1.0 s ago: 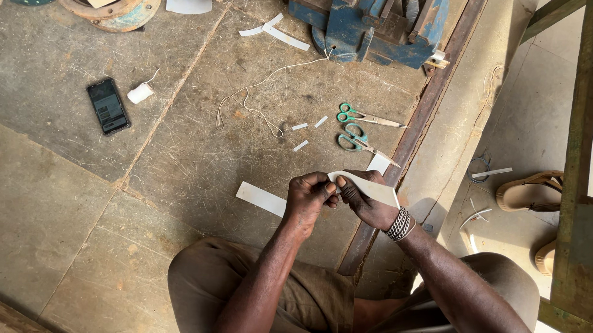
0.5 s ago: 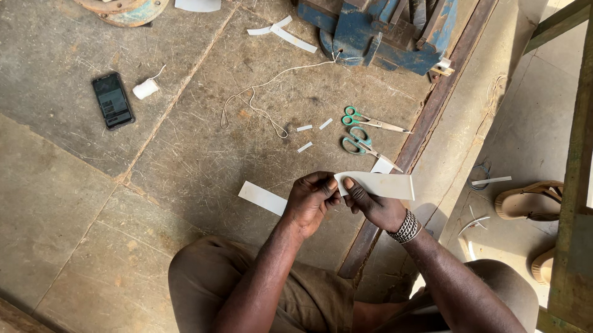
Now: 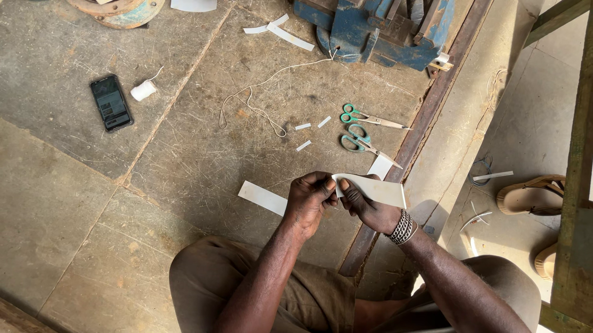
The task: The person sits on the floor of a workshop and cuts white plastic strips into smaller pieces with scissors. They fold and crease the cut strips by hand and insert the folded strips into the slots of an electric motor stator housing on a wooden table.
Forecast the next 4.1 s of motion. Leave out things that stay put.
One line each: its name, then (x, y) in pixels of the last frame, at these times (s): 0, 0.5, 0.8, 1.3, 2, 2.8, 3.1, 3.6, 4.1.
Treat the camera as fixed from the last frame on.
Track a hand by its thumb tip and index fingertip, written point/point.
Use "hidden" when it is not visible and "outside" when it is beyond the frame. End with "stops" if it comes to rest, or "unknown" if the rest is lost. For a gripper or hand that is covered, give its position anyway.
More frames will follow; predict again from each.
white plastic strip with creased end: (371, 190) (365, 193) (374, 185) (380, 181) (374, 198) (378, 181) (376, 191) (376, 186) (376, 183)
left hand: (333, 182)/(334, 182) (333, 182)/(334, 184) (328, 179)/(333, 176) (332, 181)/(337, 181) (333, 185)/(336, 184) (332, 176)/(341, 187) (329, 183)/(331, 196) stops

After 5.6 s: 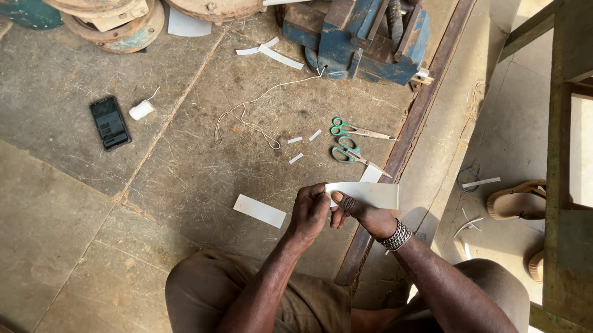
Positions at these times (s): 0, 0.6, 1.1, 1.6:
white plastic strip with creased end: (362, 194) (359, 185) (326, 195) (326, 195)
left hand: (332, 194)/(339, 204) (327, 193)/(331, 204) (275, 201)/(255, 177) (244, 193)/(232, 185)
right hand: (339, 196)/(333, 201) (340, 189)/(337, 194) (384, 157)/(393, 143) (394, 155)/(404, 139)

